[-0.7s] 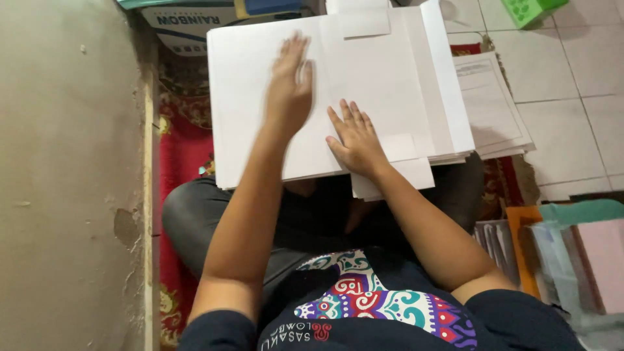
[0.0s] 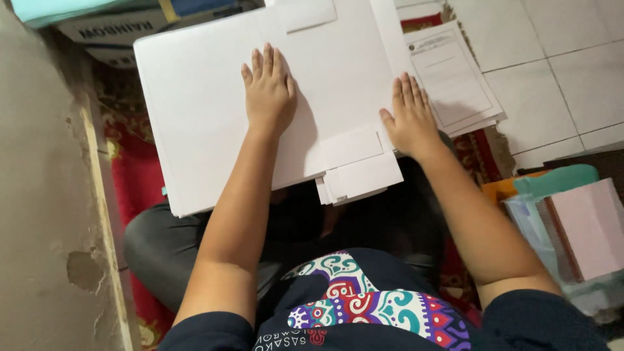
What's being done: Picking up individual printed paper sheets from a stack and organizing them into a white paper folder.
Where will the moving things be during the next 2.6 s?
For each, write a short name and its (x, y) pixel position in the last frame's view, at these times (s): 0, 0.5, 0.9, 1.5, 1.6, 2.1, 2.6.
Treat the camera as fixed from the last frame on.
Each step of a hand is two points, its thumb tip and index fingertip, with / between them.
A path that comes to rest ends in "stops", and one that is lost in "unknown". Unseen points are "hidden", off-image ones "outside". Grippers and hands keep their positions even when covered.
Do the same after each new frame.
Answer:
white paper folder: (285, 98) (282, 96) (281, 94) (288, 101) (289, 99) (294, 91) (301, 97)
right hand: (383, 111)/(400, 79) (348, 6)/outside (364, 131)/(371, 75) (335, 128)/(349, 90) (316, 95)/(336, 60) unknown

